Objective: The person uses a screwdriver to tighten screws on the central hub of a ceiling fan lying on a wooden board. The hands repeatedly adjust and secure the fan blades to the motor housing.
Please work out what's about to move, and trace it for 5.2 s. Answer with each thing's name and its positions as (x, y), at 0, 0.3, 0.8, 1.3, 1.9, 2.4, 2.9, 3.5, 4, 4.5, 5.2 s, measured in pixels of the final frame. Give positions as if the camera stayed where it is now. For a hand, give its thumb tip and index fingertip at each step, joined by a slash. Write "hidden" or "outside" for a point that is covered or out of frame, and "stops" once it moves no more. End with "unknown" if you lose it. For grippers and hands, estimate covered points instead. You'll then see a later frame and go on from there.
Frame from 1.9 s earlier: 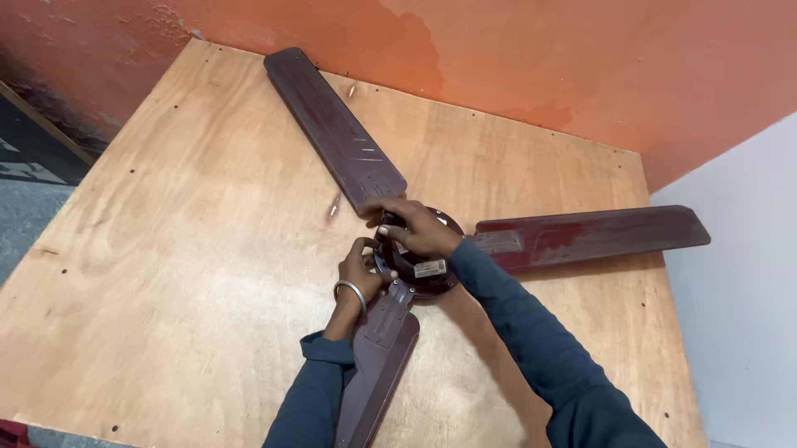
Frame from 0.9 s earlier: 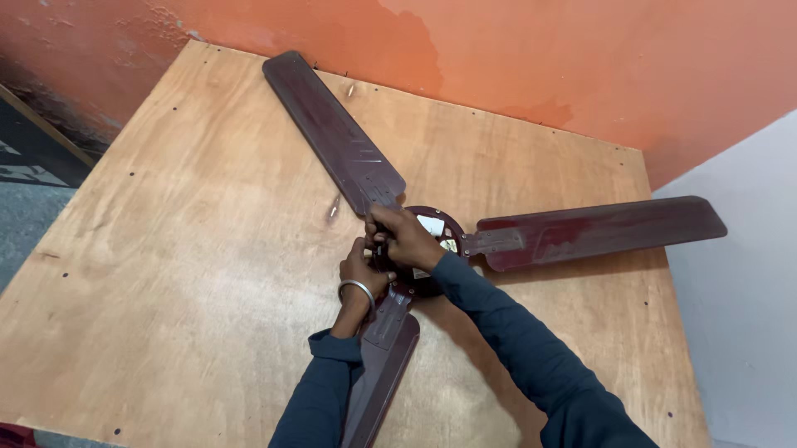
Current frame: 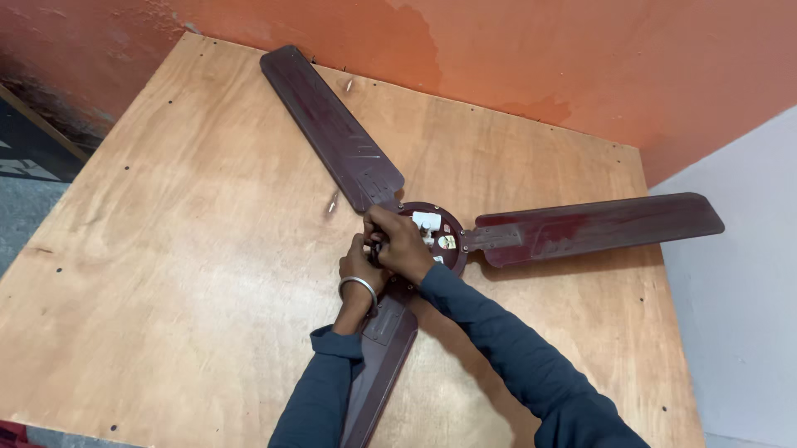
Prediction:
black-handled screwdriver: (375, 246) (378, 247) (410, 240) (421, 257) (423, 257) (407, 254) (403, 246) (396, 251) stops
left hand: (399, 263)/(373, 243) (395, 267)/(373, 244) (395, 268)/(374, 241) (391, 284)/(390, 270) (390, 282)/(388, 271) (391, 278)/(391, 270) (385, 284)/(388, 271) (386, 284)/(387, 272) (391, 281)/(389, 273) (386, 283)/(388, 270) (400, 284)/(390, 273)
right hand: (380, 239)/(376, 228) (387, 240)/(380, 228) (413, 240)/(407, 224) (425, 253)/(425, 238) (421, 254)/(421, 238) (393, 256)/(401, 230) (393, 238)/(392, 249) (390, 235)/(394, 249) (396, 236)/(393, 232) (399, 259)/(384, 243) (399, 260)/(378, 230)

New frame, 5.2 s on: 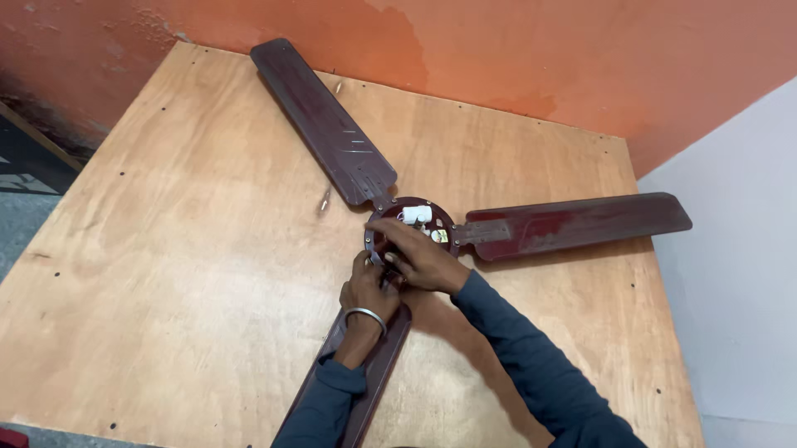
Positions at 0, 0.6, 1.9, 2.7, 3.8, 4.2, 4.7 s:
black-handled screwdriver: (389, 253) (385, 272) (394, 253) (390, 247) (393, 249) (394, 253) (398, 254)
right hand: (393, 257)/(372, 228) (388, 269)/(376, 255) (385, 240)/(388, 257) (387, 247)/(374, 235) (385, 259)/(385, 234) (394, 258)/(384, 237) (391, 266)/(399, 238)

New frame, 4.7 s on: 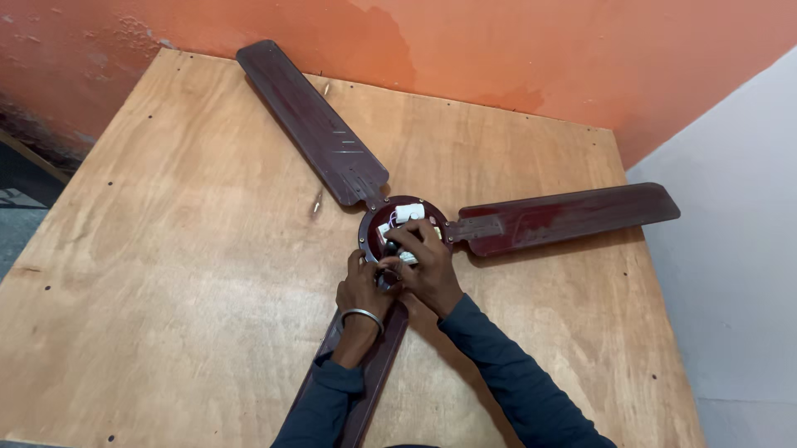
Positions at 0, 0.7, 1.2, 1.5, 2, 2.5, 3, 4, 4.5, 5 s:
right hand: (383, 262)/(390, 234) (382, 259)/(381, 230) (384, 252)/(380, 227) (391, 247)/(384, 224) (382, 256)/(382, 226) (403, 249)/(383, 222) (410, 251)/(385, 224) (403, 255)/(381, 235) (385, 256)/(383, 229) (383, 258)/(382, 230)

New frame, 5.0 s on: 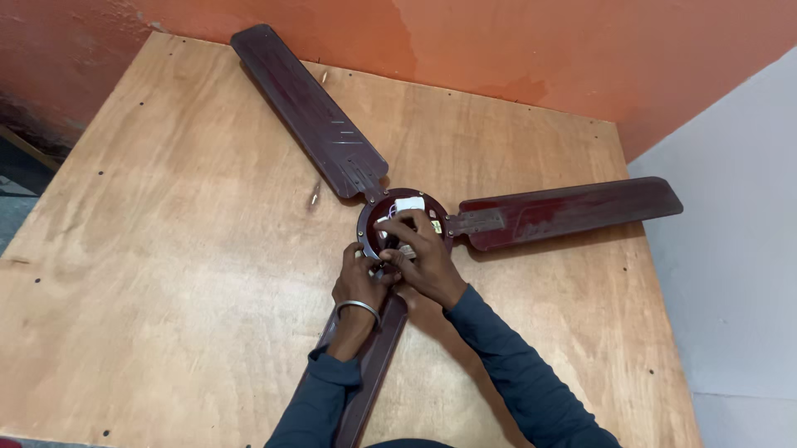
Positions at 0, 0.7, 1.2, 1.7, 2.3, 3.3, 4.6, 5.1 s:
right hand: (383, 254)/(382, 226) (385, 254)/(383, 231) (385, 253)/(379, 225) (416, 251)/(386, 225) (410, 254)/(387, 229) (394, 251)/(386, 222) stops

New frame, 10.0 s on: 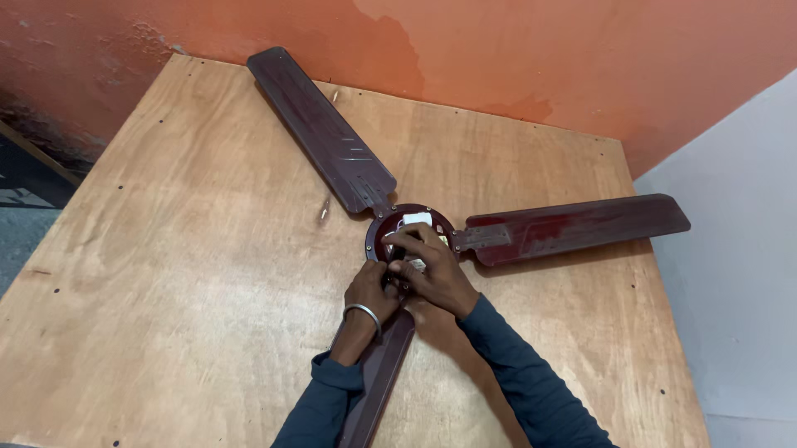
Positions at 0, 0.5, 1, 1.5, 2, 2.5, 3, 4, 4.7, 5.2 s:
right hand: (395, 266)/(388, 240) (401, 256)/(390, 236) (422, 267)/(391, 241) (402, 266)/(395, 241) (398, 266)/(396, 243) (425, 268)/(398, 243) (401, 267)/(399, 241) stops

